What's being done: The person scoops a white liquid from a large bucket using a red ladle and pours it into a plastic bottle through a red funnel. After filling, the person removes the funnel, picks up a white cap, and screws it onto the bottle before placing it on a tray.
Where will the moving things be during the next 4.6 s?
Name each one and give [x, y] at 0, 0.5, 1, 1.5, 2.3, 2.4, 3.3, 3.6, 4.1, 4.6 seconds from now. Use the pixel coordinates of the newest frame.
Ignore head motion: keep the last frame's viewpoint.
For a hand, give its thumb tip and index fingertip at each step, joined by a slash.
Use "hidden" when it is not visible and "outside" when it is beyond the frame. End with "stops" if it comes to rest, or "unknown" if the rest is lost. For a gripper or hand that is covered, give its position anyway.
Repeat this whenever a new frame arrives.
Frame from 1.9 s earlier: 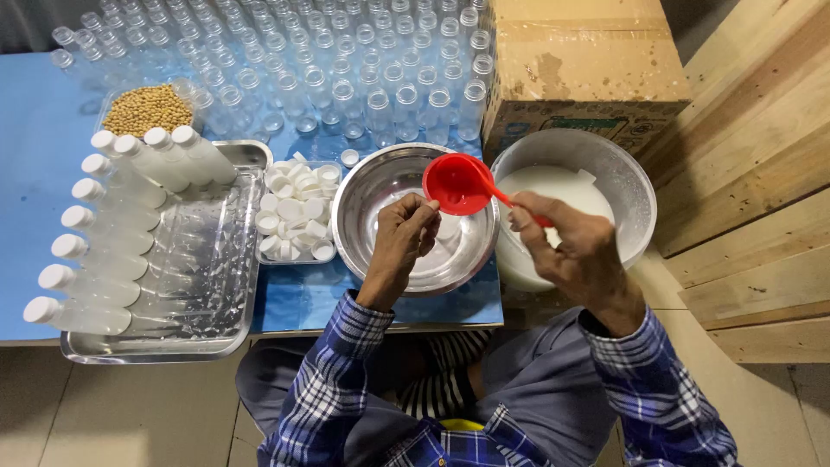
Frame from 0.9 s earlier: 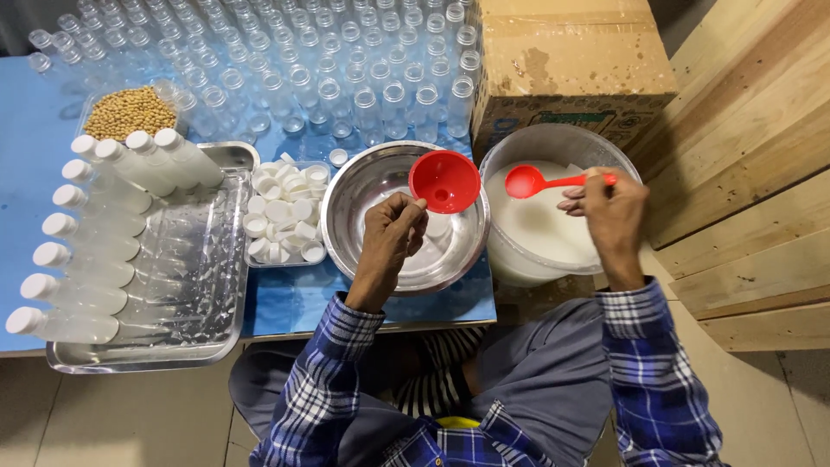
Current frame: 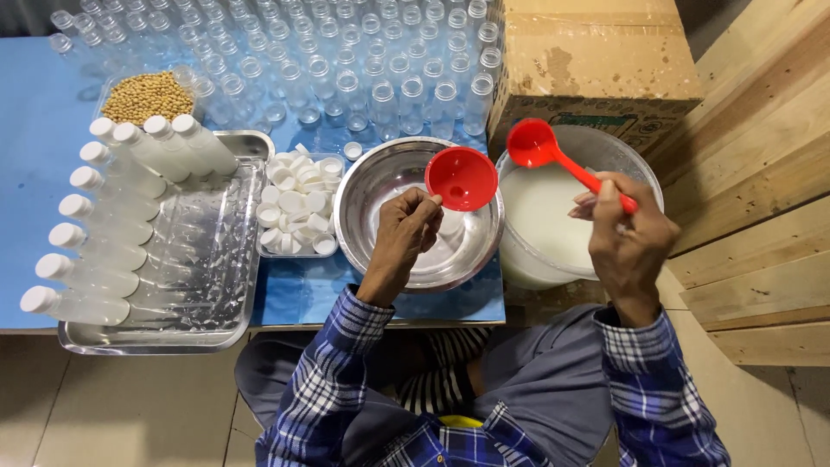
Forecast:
red plastic ladle: [563, 160] [567, 194] [565, 153] [562, 162] [581, 167] [578, 154] [566, 179] [552, 194] [554, 194] [581, 143]
right hand: [610, 182]/[595, 175] [597, 192]/[589, 187] [645, 164]/[617, 164] [612, 187]/[597, 175] [650, 155]/[628, 164] [657, 148]/[626, 165] [600, 182]/[586, 178] [571, 190]/[565, 189] [579, 187]/[569, 189] [648, 131]/[626, 134]

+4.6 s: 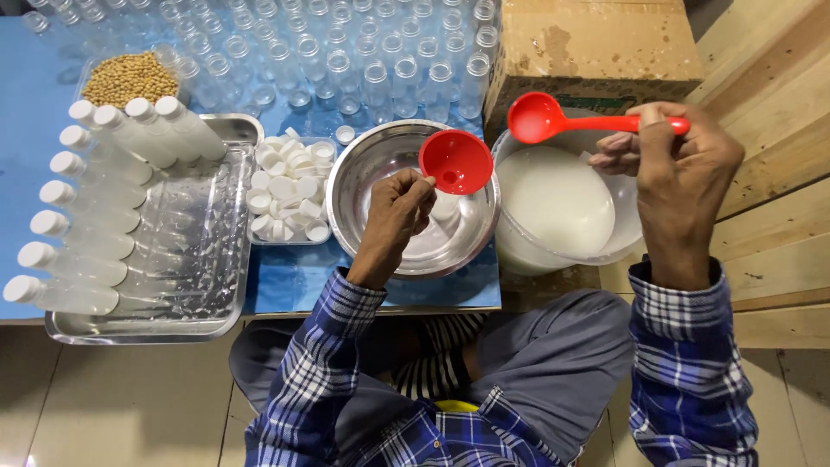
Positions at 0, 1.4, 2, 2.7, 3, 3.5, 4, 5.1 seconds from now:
red plastic ladle: [578, 123] [550, 179] [513, 150] [548, 170] [557, 176] [514, 147] [551, 167] [558, 168]
right hand: [648, 109]/[625, 114] [575, 179]/[567, 174] [567, 168]/[551, 155] [561, 175]/[558, 172] [592, 169]/[581, 169] [566, 163]/[552, 155] [572, 172]/[566, 171] [596, 164]/[584, 162]

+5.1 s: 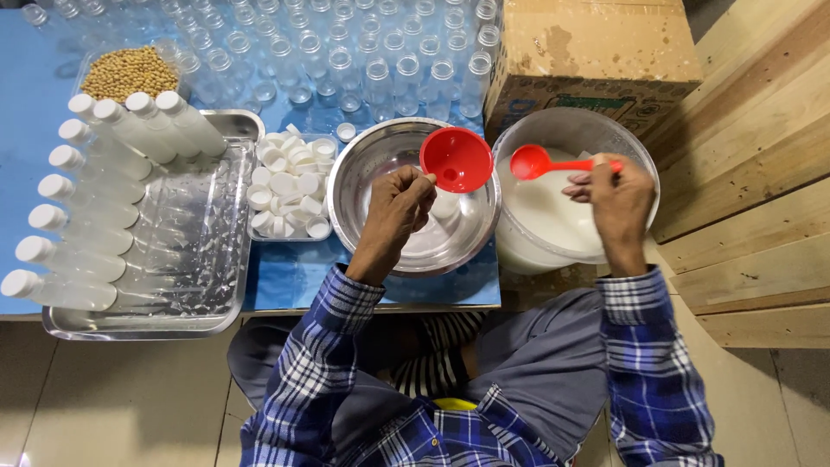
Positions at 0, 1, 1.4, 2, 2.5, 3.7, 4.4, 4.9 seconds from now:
red plastic ladle: [558, 166] [556, 159] [539, 178] [518, 144] [556, 169] [500, 162] [538, 172] [539, 180]
right hand: [596, 162]/[584, 160] [586, 173]/[577, 168] [560, 177]/[554, 177] [573, 175]/[561, 157] [577, 175]/[569, 172] [535, 195]/[524, 183] [552, 174]/[547, 173] [570, 175]/[559, 173]

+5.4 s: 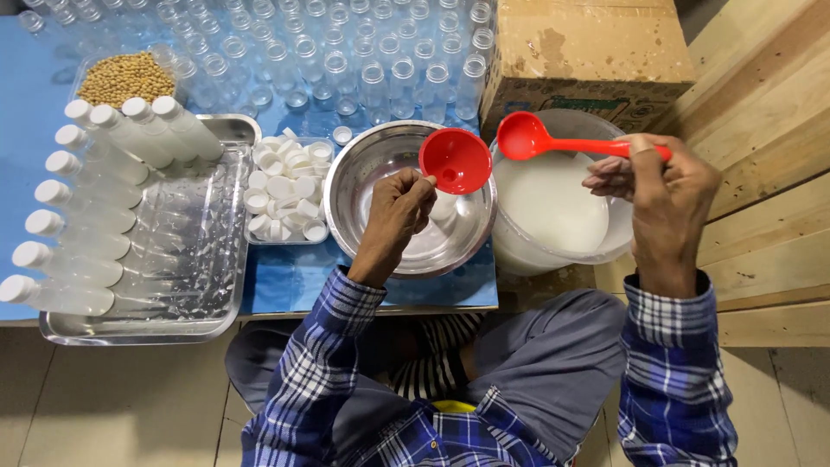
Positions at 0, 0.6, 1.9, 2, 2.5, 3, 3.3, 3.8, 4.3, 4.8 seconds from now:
red plastic ladle: [565, 145] [558, 155] [500, 154] [487, 177] [544, 172] [542, 179] [567, 141] [486, 178] [537, 166] [555, 167]
right hand: [635, 138]/[612, 144] [609, 174]/[594, 166] [548, 181]/[532, 169] [509, 203]/[504, 188] [565, 176]/[562, 174] [580, 169]/[569, 172] [636, 134]/[614, 142] [521, 206]/[513, 190] [555, 175]/[551, 171] [596, 166]/[582, 164]

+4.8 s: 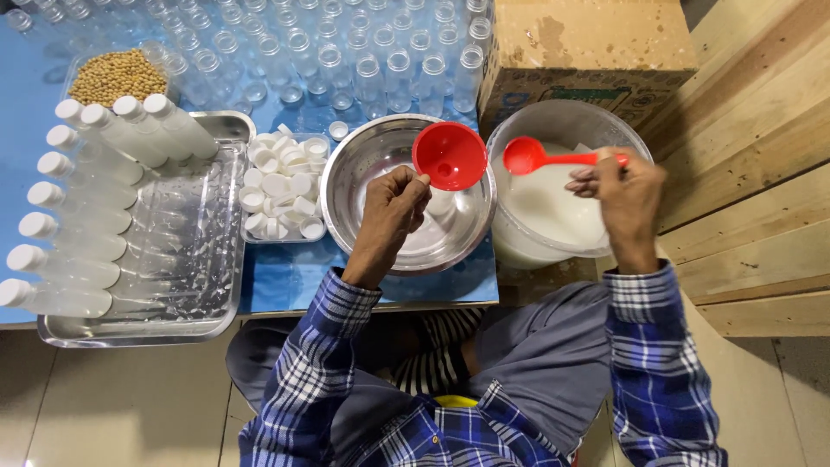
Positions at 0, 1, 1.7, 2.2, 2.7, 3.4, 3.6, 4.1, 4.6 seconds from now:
red plastic ladle: [555, 160] [550, 154] [554, 160] [486, 171] [549, 156] [543, 171] [562, 149] [486, 174] [554, 154]
right hand: [597, 157]/[583, 156] [595, 154]/[581, 157] [603, 155]/[587, 155] [519, 199]/[512, 184] [583, 161]/[572, 162] [581, 162]/[571, 161] [625, 142]/[605, 153] [522, 203]/[514, 188] [594, 161]/[582, 156]

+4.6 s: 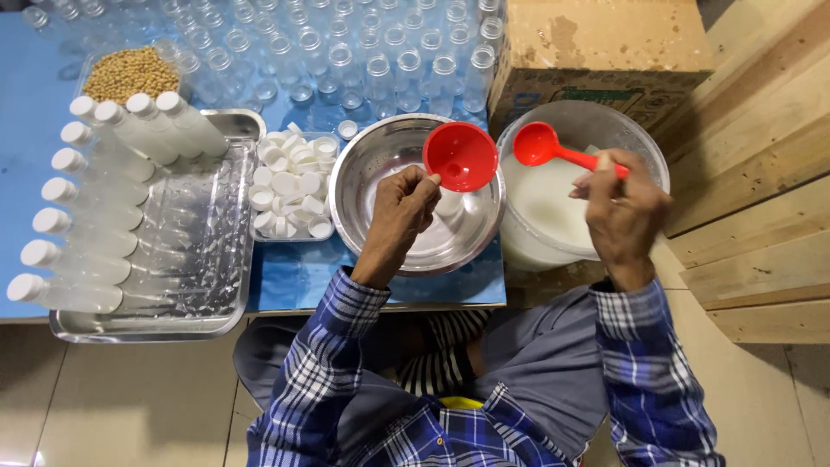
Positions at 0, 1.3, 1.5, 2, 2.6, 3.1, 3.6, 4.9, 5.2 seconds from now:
red plastic ladle: [565, 154] [570, 160] [579, 139] [496, 175] [548, 161] [572, 153] [498, 171] [568, 156] [547, 143]
right hand: [606, 162]/[595, 157] [620, 156]/[605, 153] [656, 137]/[632, 142] [526, 213]/[523, 198] [566, 164]/[560, 161] [632, 147]/[615, 154] [534, 202]/[525, 187] [623, 150]/[606, 158] [626, 157]/[601, 154]

